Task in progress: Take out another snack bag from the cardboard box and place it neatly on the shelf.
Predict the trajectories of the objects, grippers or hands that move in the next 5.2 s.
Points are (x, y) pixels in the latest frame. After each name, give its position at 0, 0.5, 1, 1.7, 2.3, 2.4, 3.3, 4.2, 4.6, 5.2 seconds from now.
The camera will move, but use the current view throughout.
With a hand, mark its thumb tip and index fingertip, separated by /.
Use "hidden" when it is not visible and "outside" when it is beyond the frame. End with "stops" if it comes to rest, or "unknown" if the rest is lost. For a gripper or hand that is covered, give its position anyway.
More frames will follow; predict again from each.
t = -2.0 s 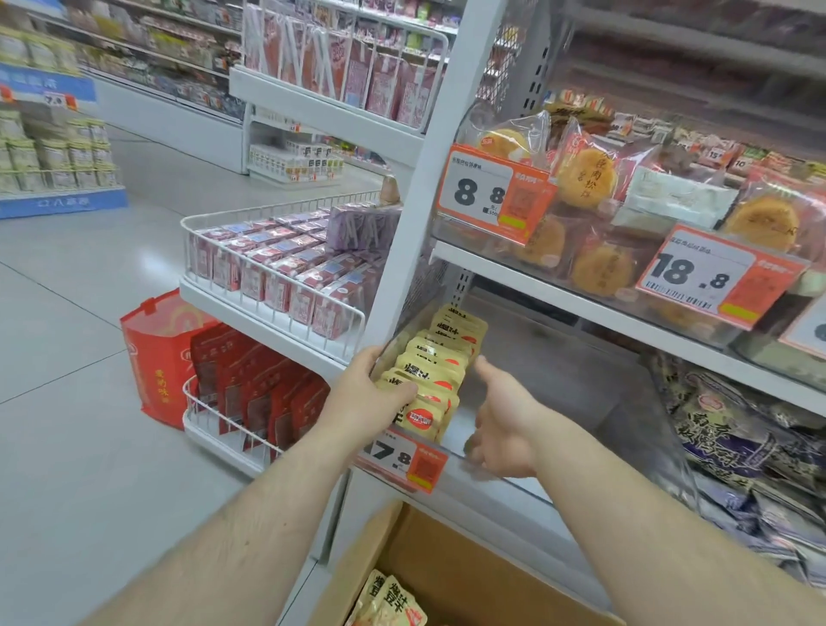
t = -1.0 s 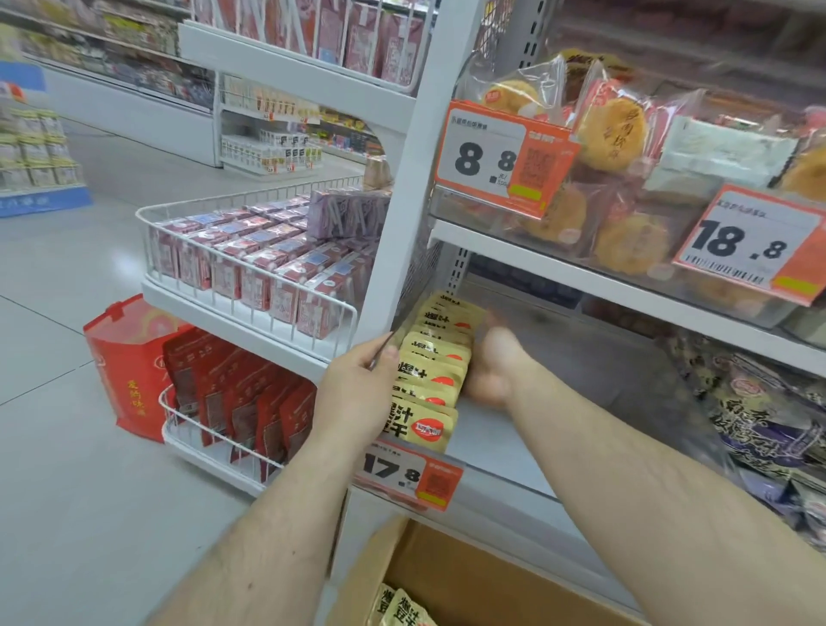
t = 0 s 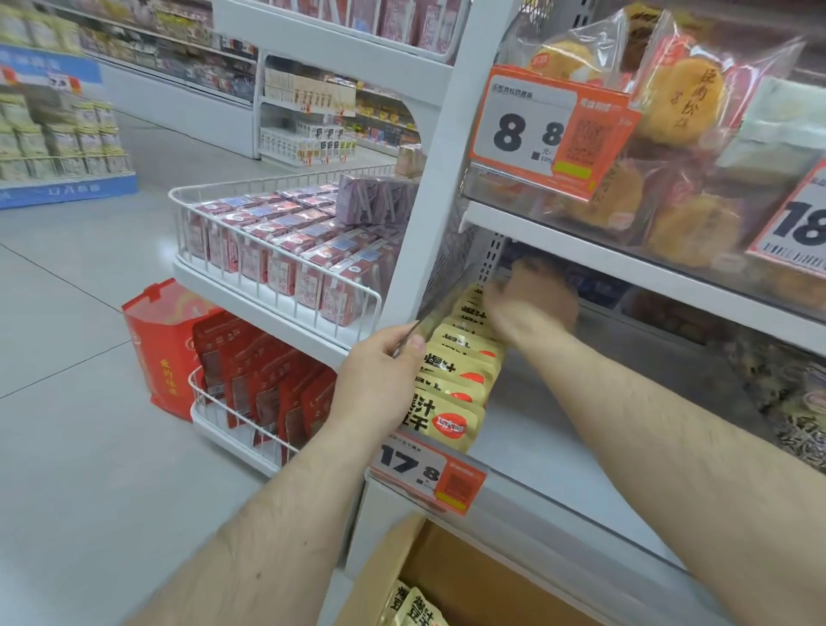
yellow and orange snack bag: (419, 612) (419, 612) (419, 612) (419, 612) (419, 612) (419, 612) (419, 612) (419, 612) (419, 612) outside
left hand: (415, 333)/(437, 332) (415, 333)/(431, 326) (419, 322)/(436, 330) (402, 313)/(438, 334) (397, 320)/(423, 343) (410, 320)/(424, 338) (404, 319)/(417, 343) (425, 328)/(428, 349) (501, 564)/(503, 593) (466, 586)/(468, 597)
right hand: (494, 272)/(509, 276) (439, 306)/(462, 292) (431, 320)/(445, 322) (499, 322)/(447, 376) (524, 324)/(455, 372) (508, 319)/(428, 352) (524, 304)/(464, 320) (504, 338)/(446, 363) (550, 587)/(546, 624) outside

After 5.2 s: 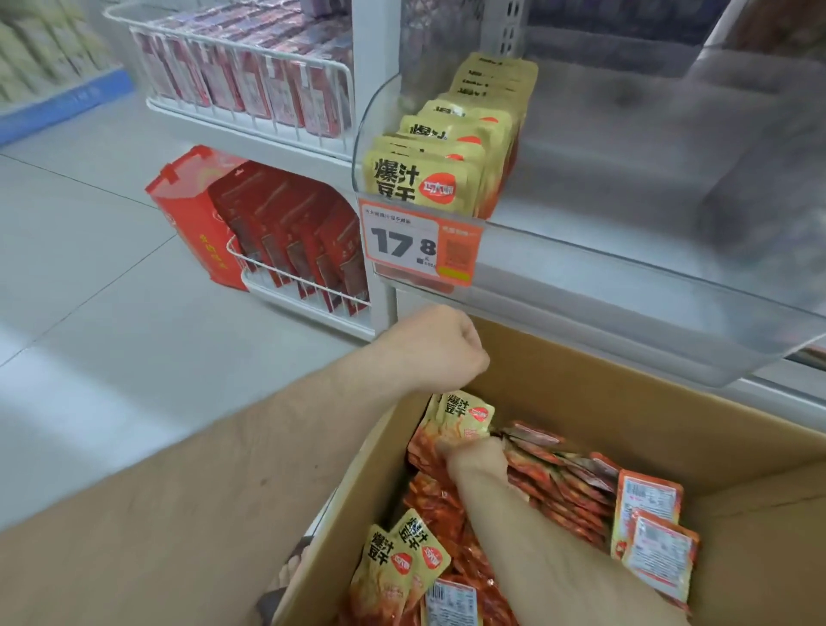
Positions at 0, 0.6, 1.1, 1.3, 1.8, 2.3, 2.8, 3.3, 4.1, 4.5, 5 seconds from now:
yellow and orange snack bag: (454, 428) (443, 389) (424, 385) (426, 383) (433, 388) (525, 226) (583, 127) (562, 128) hidden hidden hidden
yellow and orange snack bag: (430, 428) (440, 429) (450, 429) (461, 437) (489, 391) (558, 297) (590, 125) (568, 125) (559, 122) stops
yellow and orange snack bag: hidden hidden hidden hidden hidden (443, 435) (443, 435) (443, 435) (443, 435) (444, 442) (458, 420)
left hand: (479, 348)/(483, 358) (452, 404)/(442, 366) (431, 394)/(426, 357) (429, 394)/(426, 359) (478, 334)/(482, 353) (578, 259)/(577, 241) (457, 173)/(434, 115) (481, 205)/(373, 99) (468, 197)/(387, 140) (458, 373)/(450, 367) (447, 364)/(434, 373)
right hand: (441, 444)/(450, 448) (460, 430)/(440, 413) (444, 438)/(479, 438) (467, 453)/(482, 455) (490, 402)/(491, 399) (539, 311)/(537, 309) (573, 127)/(590, 125) (549, 135)/(553, 135) (567, 111)/(574, 132) (471, 421)/(477, 432) (477, 430)/(467, 428)

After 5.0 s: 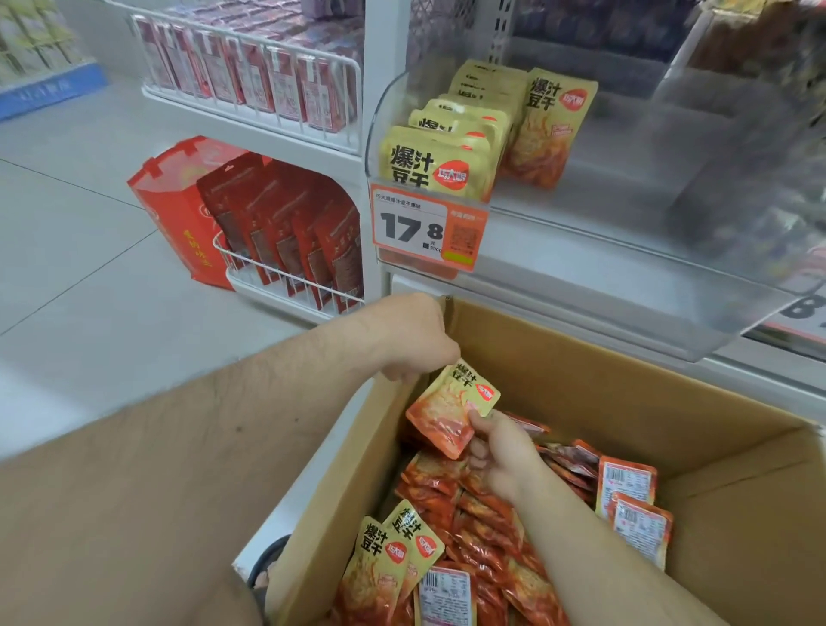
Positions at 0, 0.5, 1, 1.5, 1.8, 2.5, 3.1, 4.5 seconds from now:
yellow and orange snack bag: (452, 408) (435, 396) (432, 375) (459, 323) (488, 356) (630, 99) (539, 123) hidden
yellow and orange snack bag: (413, 542) (413, 542) (429, 507) (492, 387) (505, 361) (633, 112) (544, 130) (548, 121)
left hand: (450, 345)/(435, 355) (446, 391)/(441, 363) (438, 360)/(448, 331) (472, 319)/(494, 316) (537, 322)/(547, 314) (462, 160)/(439, 113) (479, 187)/(356, 122) (461, 408)/(461, 382)
right hand: (470, 417)/(461, 415) (446, 473)/(435, 468) (475, 505)/(472, 502) (560, 352)/(551, 360) (570, 303)/(573, 303) (627, 131)/(659, 125) (527, 134)/(529, 140) (429, 536)/(444, 535)

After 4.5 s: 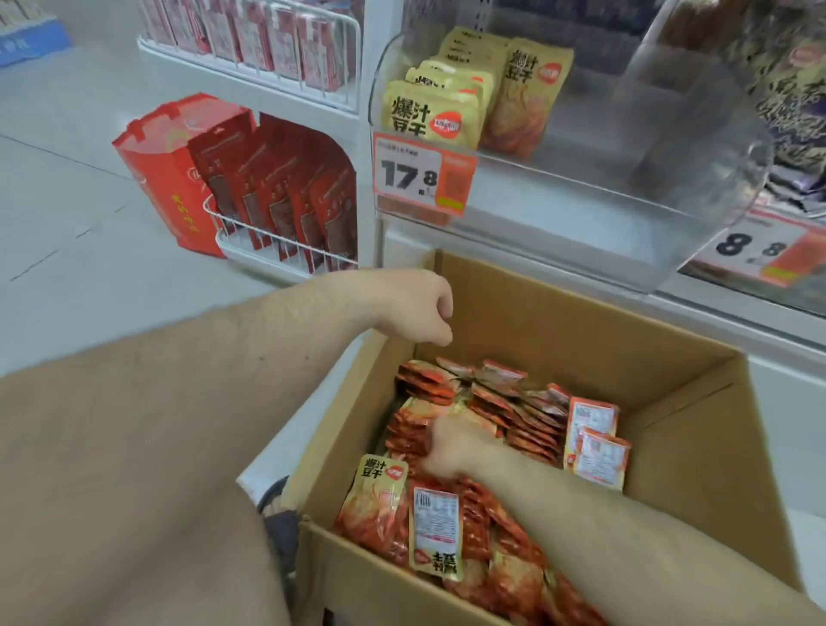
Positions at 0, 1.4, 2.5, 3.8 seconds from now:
yellow and orange snack bag: (445, 419) (402, 321) (476, 276) (520, 104)
yellow and orange snack bag: (373, 501) (373, 499) (495, 263) (524, 96)
left hand: (453, 332)/(452, 315) (406, 331)/(411, 313) (498, 280)/(508, 261) (468, 139)/(360, 77)
right hand: (421, 460)/(435, 459) (406, 491)/(405, 499) (529, 267)/(532, 275) (534, 105)/(539, 112)

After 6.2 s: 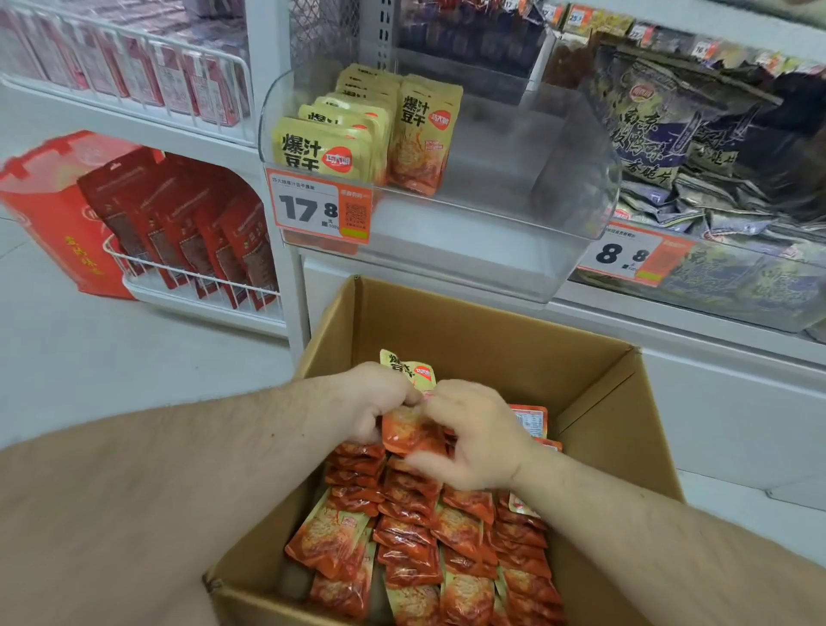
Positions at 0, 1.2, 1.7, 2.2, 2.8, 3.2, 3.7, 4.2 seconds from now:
yellow and orange snack bag: (408, 403) (405, 400) (404, 313) (413, 237) (420, 155) (421, 144) (421, 142) hidden
yellow and orange snack bag: (546, 449) (421, 356) (404, 307) (414, 231) (422, 155) (423, 145) stops
left hand: (423, 408)/(416, 398) (386, 360)/(422, 368) (413, 300)/(416, 272) (433, 211)/(424, 180) (369, 164)/(249, 116) (365, 167)/(249, 114) (365, 158)/(246, 103) (439, 280)/(426, 242)
right hand: (401, 449)/(430, 431) (464, 375)/(440, 353) (443, 350)/(431, 282) (425, 251)/(421, 232) (412, 164)/(429, 152) (421, 153)/(436, 152) (415, 158)/(429, 155) (466, 195)/(460, 198)

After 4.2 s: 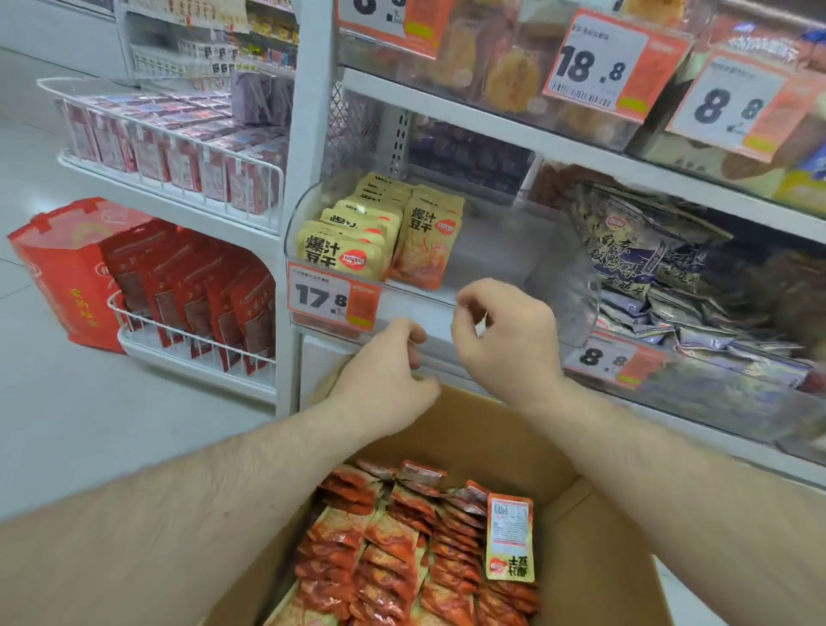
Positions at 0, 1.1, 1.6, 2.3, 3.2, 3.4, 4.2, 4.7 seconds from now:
yellow and orange snack bag: (510, 537) (448, 515) (362, 475) (362, 453) (423, 383) (429, 362) (427, 248) (427, 248)
yellow and orange snack bag: hidden hidden (472, 498) (467, 464) (428, 388) (431, 362) (427, 248) (426, 247)
left hand: (436, 373)/(425, 336) (433, 515)/(430, 445) (358, 490)/(363, 471) (357, 460)/(366, 449) (436, 374)/(437, 352) (440, 342)/(448, 327) (396, 311)/(410, 274) (402, 303)/(411, 268)
right hand: (465, 301)/(460, 302) (465, 501)/(445, 494) (484, 500)/(483, 506) (470, 491)/(472, 501) (428, 391)/(452, 354) (433, 371)/(429, 348) (425, 250)/(437, 249) (415, 256)/(427, 262)

